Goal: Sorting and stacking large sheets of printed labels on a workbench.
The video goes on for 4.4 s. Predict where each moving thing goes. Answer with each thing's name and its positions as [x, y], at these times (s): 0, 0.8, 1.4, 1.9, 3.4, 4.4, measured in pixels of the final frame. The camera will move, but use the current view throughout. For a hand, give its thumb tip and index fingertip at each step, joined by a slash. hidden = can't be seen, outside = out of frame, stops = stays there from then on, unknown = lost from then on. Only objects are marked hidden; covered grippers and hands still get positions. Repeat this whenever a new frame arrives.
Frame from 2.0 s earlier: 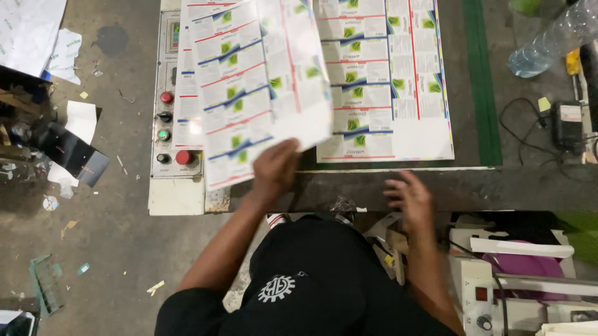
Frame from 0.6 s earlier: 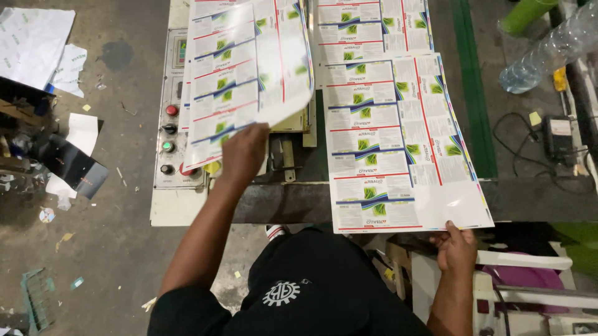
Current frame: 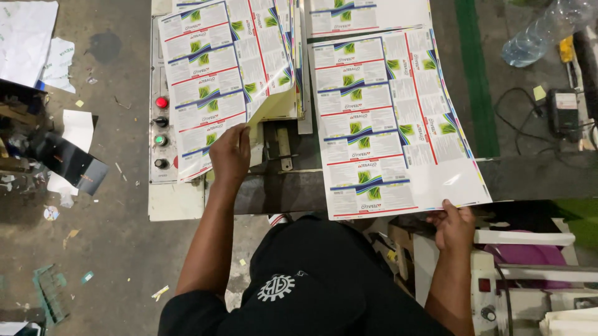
printed label sheet: [392, 124] [367, 66] [367, 66] [367, 66] hidden hidden
printed label sheet: [229, 82] [242, 101] [344, 115] [386, 124] [377, 93] [352, 7]
printed label sheet: hidden [212, 8] [212, 8] [226, 83] [227, 86] [358, 110]
left hand: [247, 130]/[245, 126] [283, 155]/[281, 147] [280, 120]/[269, 101] [244, 139]/[246, 139] [262, 139]/[260, 134] [282, 143]/[260, 112]
right hand: [447, 200]/[445, 195] [404, 176]/[408, 163] [416, 181]/[419, 171] [453, 203]/[453, 194] [429, 166]/[429, 162] [421, 188]/[422, 180]

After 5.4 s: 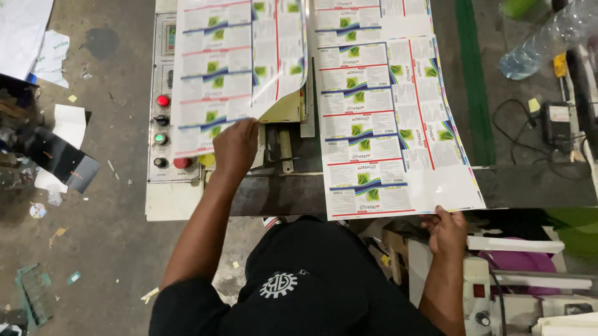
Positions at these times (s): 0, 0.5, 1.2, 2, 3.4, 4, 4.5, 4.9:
printed label sheet: [392, 128] [385, 115] [360, 4] [360, 4] [360, 4] [360, 4] hidden hidden
printed label sheet: [241, 65] [239, 86] [283, 116] [381, 125] [385, 112] [358, 2] stops
printed label sheet: hidden hidden [215, 51] [215, 51] [216, 98] [179, 144] [270, 135] [365, 118]
left hand: [257, 125]/[256, 125] [265, 142]/[263, 139] [336, 187]/[333, 183] [272, 144]/[266, 123] [269, 142]/[268, 141] [287, 159]/[285, 150] [322, 178]/[321, 171] [278, 130]/[260, 107]
right hand: [439, 208]/[441, 201] [426, 193]/[426, 185] [359, 190]/[356, 177] [432, 200]/[433, 194] [431, 183]/[431, 175] [405, 180]/[407, 168] [373, 179]/[372, 173] [431, 192]/[432, 185]

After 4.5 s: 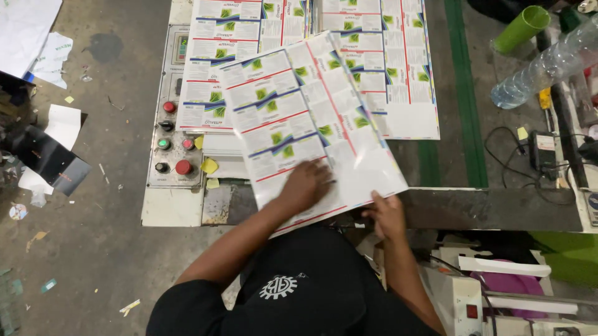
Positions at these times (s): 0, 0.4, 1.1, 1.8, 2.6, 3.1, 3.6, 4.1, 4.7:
printed label sheet: [308, 131] [382, 129] [405, 145] [401, 132] [393, 64] outside stops
printed label sheet: [235, 39] [235, 39] [273, 54] [275, 58] [280, 46] [307, 101] [377, 117] [387, 140] [386, 119]
printed label sheet: hidden hidden hidden hidden hidden [245, 13] [245, 13] [247, 59] [250, 82]
left hand: [328, 187]/[328, 180] [287, 139]/[271, 116] [263, 122]/[264, 124] [268, 134]/[267, 134] [269, 132]/[269, 129] [341, 193]/[343, 185] [280, 141]/[260, 111] [241, 111]/[242, 105] [256, 137]/[257, 130]
right hand: [375, 192]/[373, 187] [429, 209]/[429, 202] [444, 225]/[443, 220] [443, 211]/[443, 206] [422, 138]/[417, 138] [353, 186]/[349, 177] [423, 202]/[425, 194] [432, 225]/[432, 218] [427, 193]/[429, 186]

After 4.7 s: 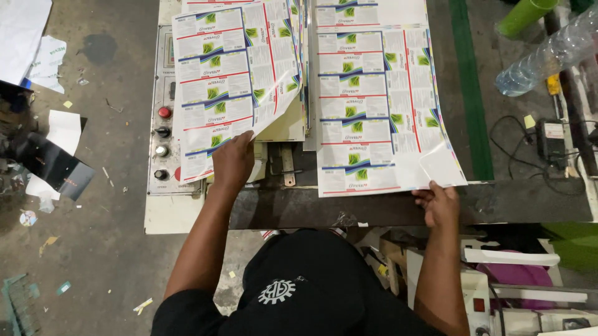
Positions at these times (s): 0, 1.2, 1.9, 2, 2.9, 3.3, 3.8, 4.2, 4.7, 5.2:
printed label sheet: [383, 112] [356, 20] [356, 20] [356, 20] [356, 20] hidden hidden hidden hidden hidden
printed label sheet: [238, 86] [372, 129] [383, 131] [381, 131] [374, 99] [368, 20] stops
printed label sheet: hidden [230, 81] [230, 81] [230, 81] [230, 75] [271, 114] [288, 115] [336, 120] [389, 132] [383, 126]
printed label sheet: hidden hidden hidden hidden hidden [190, 68] [190, 68] [190, 68] [235, 71] [230, 73]
left hand: [251, 141]/[251, 134] [201, 115]/[174, 113] [193, 135]/[180, 137] [195, 137]/[174, 130] [237, 133]/[238, 130] [308, 186]/[311, 172] [295, 158]/[294, 143] [281, 150]/[265, 126] [256, 136]/[258, 135] [244, 135]/[242, 135]
right hand: [432, 182]/[433, 175] [431, 204]/[439, 191] [440, 210]/[446, 198] [441, 208]/[447, 196] [423, 164]/[422, 160] [370, 189]/[370, 178] [367, 183]/[361, 176] [399, 185]/[400, 180] [440, 211]/[440, 206] [433, 207]/[433, 205]

